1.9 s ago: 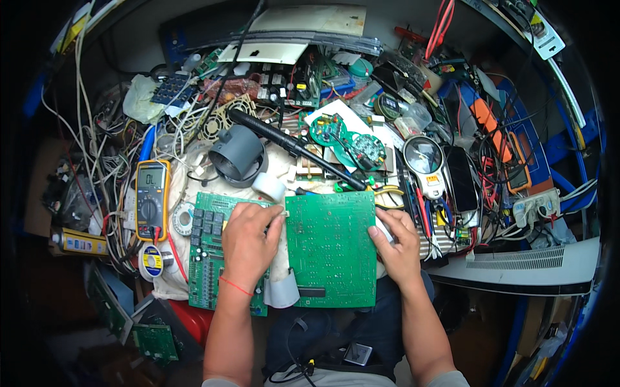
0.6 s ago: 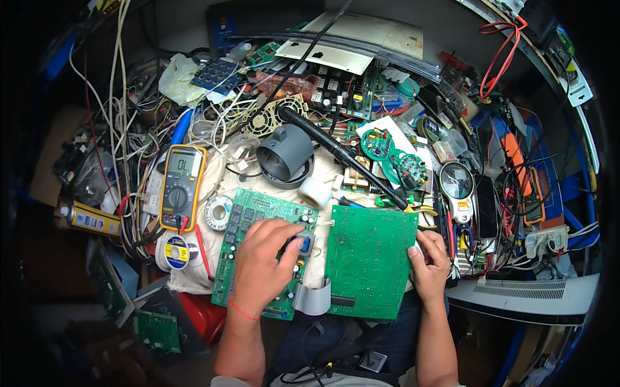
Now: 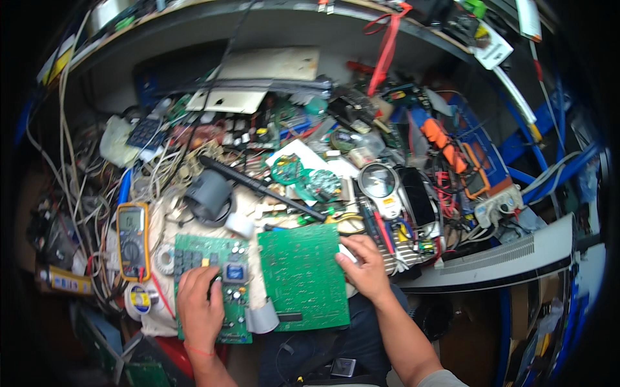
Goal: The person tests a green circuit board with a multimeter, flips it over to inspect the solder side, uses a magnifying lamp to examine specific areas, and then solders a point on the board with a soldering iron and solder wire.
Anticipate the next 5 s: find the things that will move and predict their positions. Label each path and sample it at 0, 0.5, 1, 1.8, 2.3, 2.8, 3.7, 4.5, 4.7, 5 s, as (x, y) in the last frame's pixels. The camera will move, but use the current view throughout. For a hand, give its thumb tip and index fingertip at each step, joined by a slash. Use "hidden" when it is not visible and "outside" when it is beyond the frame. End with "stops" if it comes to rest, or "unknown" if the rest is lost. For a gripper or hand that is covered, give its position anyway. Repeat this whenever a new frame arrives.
left hand: (215, 285)/(215, 271) (211, 286)/(210, 275) (211, 280)/(209, 273) (208, 282)/(207, 275) (240, 295)/(238, 287) (282, 308)/(280, 297) (284, 305)/(273, 287) stops
right hand: (339, 256)/(341, 240) (389, 164)/(383, 157) (405, 180)/(406, 172) (373, 245)/(377, 231) (371, 258)/(373, 250) (351, 286)/(354, 277) (347, 293)/(347, 279) stops

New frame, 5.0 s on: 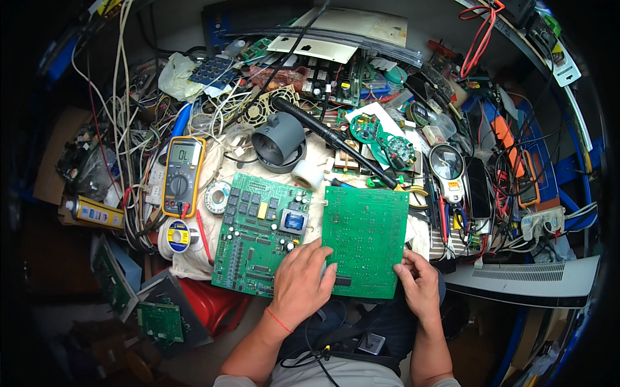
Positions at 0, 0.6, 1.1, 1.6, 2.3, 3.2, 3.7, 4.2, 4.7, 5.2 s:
green circuit board with digit displays: (363, 242) (360, 243) (346, 242) (297, 248) (300, 250) (347, 235) (357, 231) (355, 228) (352, 228) (357, 231)
left hand: (332, 266)/(327, 249) (309, 269)/(306, 250) (357, 324)/(365, 305) (286, 321)/(262, 289) (292, 323)/(263, 288) (350, 313)/(364, 305) (366, 293)/(387, 276) (369, 289)/(384, 274) (373, 291)/(385, 272) (375, 309)/(380, 290)
right hand: (396, 267)/(400, 252) (393, 267)/(400, 248) (366, 299)/(362, 274) (355, 290)/(355, 267) (350, 289)/(351, 267) (358, 285)/(362, 247) (397, 250)/(409, 227) (385, 257)/(404, 223) (391, 269)/(411, 227) (409, 266)/(413, 233)

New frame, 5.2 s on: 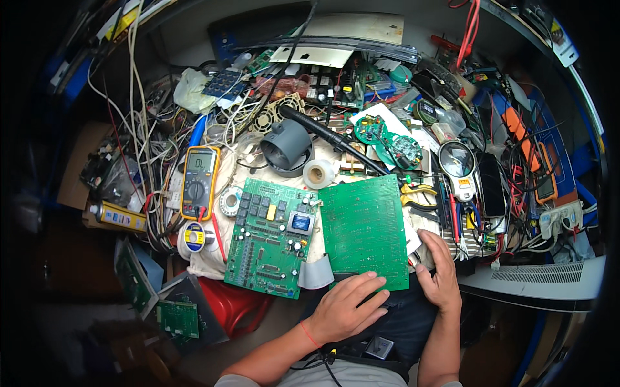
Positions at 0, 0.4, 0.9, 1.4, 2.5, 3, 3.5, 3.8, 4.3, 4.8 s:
red multimeter probe with lead: (218, 237) (218, 237) (218, 237) (218, 237) (218, 237) (218, 237) (225, 232) (226, 231) (213, 244) (183, 272)
left hand: (382, 311)/(386, 291) (361, 324)/(361, 309) (326, 316)/(313, 327) (325, 312)/(312, 323) (341, 314)/(325, 321) (198, 274)/(219, 284) (230, 252)/(229, 253) (233, 249)/(230, 254) (218, 261)/(216, 263) (198, 278)/(196, 272)
right hand: (419, 268)/(423, 234) (418, 261)/(424, 233) (420, 255)/(424, 233) (421, 253)/(425, 233) (414, 256)/(419, 236) (425, 250)/(427, 231) (425, 247)/(428, 229) unknown

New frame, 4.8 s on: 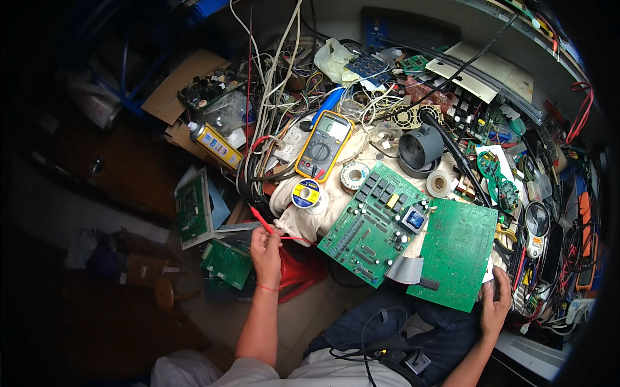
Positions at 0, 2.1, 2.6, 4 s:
red multimeter probe with lead: (263, 223) hidden (363, 313) hidden
left hand: (274, 234)/(275, 227) (291, 261)/(295, 275) (239, 225)/(239, 243) (245, 215)/(251, 221)
right hand: (488, 285)/(496, 270) (468, 319)/(473, 308) (315, 348)/(305, 330) unknown

